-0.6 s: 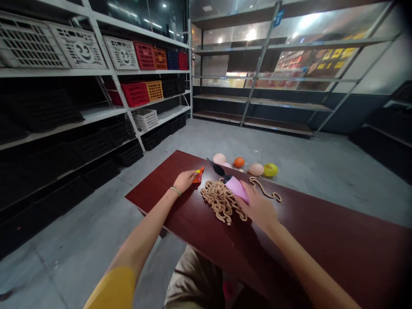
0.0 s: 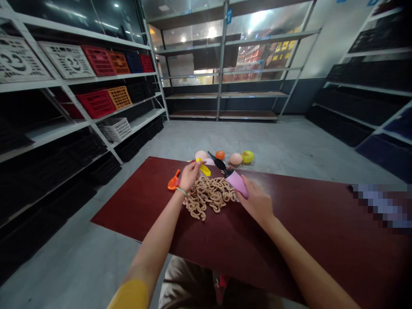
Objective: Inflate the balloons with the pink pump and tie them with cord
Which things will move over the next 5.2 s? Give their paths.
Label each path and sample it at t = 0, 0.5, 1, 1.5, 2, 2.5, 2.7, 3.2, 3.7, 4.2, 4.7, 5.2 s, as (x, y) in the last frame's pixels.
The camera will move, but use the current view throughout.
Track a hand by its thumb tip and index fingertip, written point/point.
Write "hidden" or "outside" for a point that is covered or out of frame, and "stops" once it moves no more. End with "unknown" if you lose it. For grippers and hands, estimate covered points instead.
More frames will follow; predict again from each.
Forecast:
pink hand pump: (235, 180) (229, 186) (224, 189) (224, 190) (224, 188) (222, 188) (220, 189) (220, 189) (219, 190) (220, 189) (224, 185) (224, 187)
yellow balloon: (204, 168) (194, 168) (190, 166) (193, 168) (192, 165) (190, 163) (184, 168) (187, 167) (187, 168) (191, 165) (210, 151) (193, 136)
left hand: (200, 162)/(204, 163) (190, 167)/(194, 162) (191, 165)/(190, 161) (199, 168)/(196, 162) (198, 167)/(185, 161) (195, 166)/(199, 164) (191, 165)/(199, 164) (193, 166)/(198, 166) (193, 167)/(198, 169) (199, 166)/(204, 167) (202, 152)/(212, 158) (197, 145)/(202, 153)
right hand: (239, 190)/(242, 176) (234, 195)/(236, 181) (230, 199)/(230, 184) (230, 199)/(230, 184) (228, 197)/(229, 183) (228, 198)/(229, 183) (226, 199)/(226, 183) (226, 199)/(226, 183) (226, 200)/(226, 186) (224, 199)/(225, 184) (228, 197)/(229, 180) (224, 199)/(228, 185)

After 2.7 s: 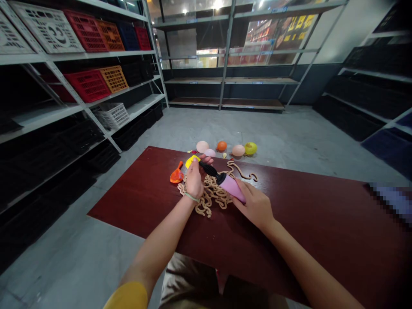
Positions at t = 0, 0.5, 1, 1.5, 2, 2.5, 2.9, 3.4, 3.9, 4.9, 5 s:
pink hand pump: (228, 184) (228, 184) (227, 185) (227, 184) (232, 180) stops
yellow balloon: (191, 161) (193, 161) (192, 161) (196, 159) (214, 143) (194, 123) (208, 123) (185, 103) (211, 128) (189, 91) (185, 98)
left hand: (196, 157)/(205, 156) (198, 158)/(204, 158) (199, 159)/(204, 162) (206, 158)/(211, 159) (213, 143)/(223, 151) (206, 134)/(211, 144) (215, 139)/(219, 147) (198, 120)/(203, 126) (218, 142)/(224, 151) (192, 110)/(201, 122) (196, 113)/(205, 125)

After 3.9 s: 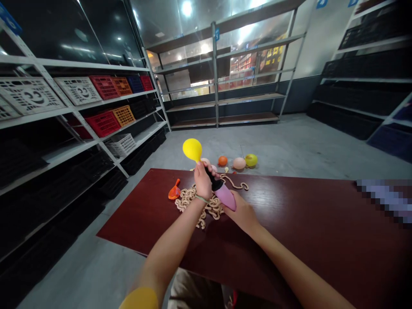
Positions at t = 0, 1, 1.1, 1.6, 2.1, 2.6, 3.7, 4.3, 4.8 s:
pink hand pump: (223, 191) (219, 191) (219, 191) (220, 192) (221, 192) (224, 192) (231, 188) (226, 190) (227, 189)
yellow balloon: (192, 149) (171, 126) (169, 131) (175, 126) (195, 139) (207, 140) (161, 152) (154, 148) (194, 149)
left hand: (199, 159)/(206, 165) (176, 138)/(184, 146) (178, 140)/(187, 147) (184, 142)/(191, 150) (198, 152)/(204, 160) (204, 158)/(210, 165) (174, 159)/(180, 163) (170, 157)/(177, 161) (196, 164)/(202, 169)
right hand: (224, 204)/(226, 191) (220, 205)/(223, 192) (221, 204)/(223, 191) (222, 205)/(224, 191) (222, 204)/(226, 191) (224, 203)/(227, 191) (236, 197)/(237, 183) (230, 198)/(233, 188) (232, 197)/(236, 188)

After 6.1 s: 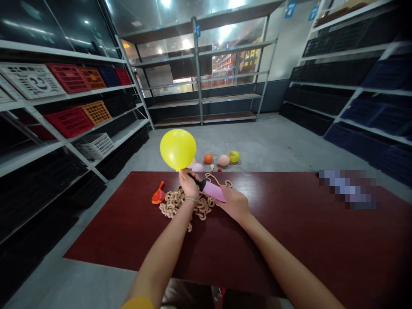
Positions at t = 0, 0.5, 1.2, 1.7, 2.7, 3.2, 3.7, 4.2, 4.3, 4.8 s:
pink hand pump: (212, 190) (213, 188) (214, 188) (211, 188) (208, 194) (204, 203) (203, 201) (193, 199) stops
yellow balloon: (178, 149) (163, 152) (162, 147) (135, 155) (128, 142) (197, 159) (201, 161) (200, 163) (205, 165) (206, 162)
left hand: (181, 168)/(187, 172) (177, 165)/(184, 169) (178, 164)/(185, 169) (163, 161)/(169, 165) (147, 162)/(155, 167) (187, 177)/(187, 185) (189, 181)/(191, 193) (191, 184)/(194, 188) (193, 186)/(194, 189) (186, 180)/(190, 189)
right hand: (216, 197)/(221, 188) (218, 195)/(222, 186) (218, 196)/(223, 186) (216, 196)/(220, 188) (214, 200)/(218, 188) (214, 201)/(212, 191) (217, 199)/(213, 190) (200, 189)/(186, 181) (196, 187)/(181, 180) (198, 179)/(189, 176)

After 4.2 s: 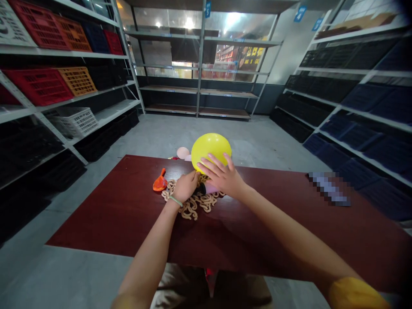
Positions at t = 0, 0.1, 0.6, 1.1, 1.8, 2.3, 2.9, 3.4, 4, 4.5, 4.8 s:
yellow balloon: (211, 153) (215, 155) (217, 152) (218, 144) (219, 157) (214, 159) (217, 163) (199, 149) (196, 148) (194, 151) (196, 148)
short beige cord: hidden hidden hidden hidden hidden (208, 185) (198, 152) (195, 160) (192, 168) stops
left hand: (199, 173)/(200, 178) (200, 175)/(199, 179) (194, 169)/(196, 178) (199, 171)/(199, 176) (197, 172)/(198, 174) (199, 173)/(199, 178) (200, 174)/(201, 178) (192, 169)/(192, 171) (188, 167)/(190, 170) stops
right hand: (210, 178)/(198, 169) (205, 176)/(191, 168) (207, 168)/(197, 165) (211, 168)/(194, 165) unknown

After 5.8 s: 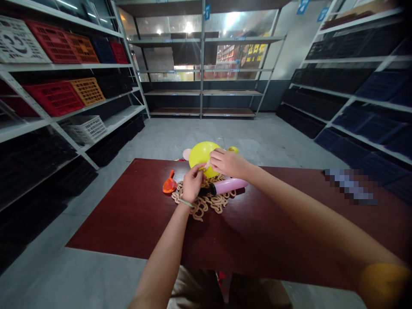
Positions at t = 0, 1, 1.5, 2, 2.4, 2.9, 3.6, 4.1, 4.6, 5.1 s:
yellow balloon: (205, 158) (214, 160) (211, 157) (216, 159) stops
left hand: (204, 171)/(206, 166) (209, 173)/(210, 174) (206, 168)/(205, 170) (211, 172)/(211, 171) (213, 173)/(211, 172) (210, 170)/(208, 174) (212, 172)/(209, 174) (210, 171)/(208, 172) (215, 173)/(212, 176) (217, 178)/(213, 182)
right hand: (212, 165)/(211, 167) (216, 163)/(216, 165) (211, 173)/(209, 173) (213, 162)/(214, 167) (218, 160)/(219, 164) (221, 163)/(215, 165) (215, 161)/(214, 164) (212, 160)/(210, 162) (209, 164)/(208, 167) (209, 169)/(210, 173)

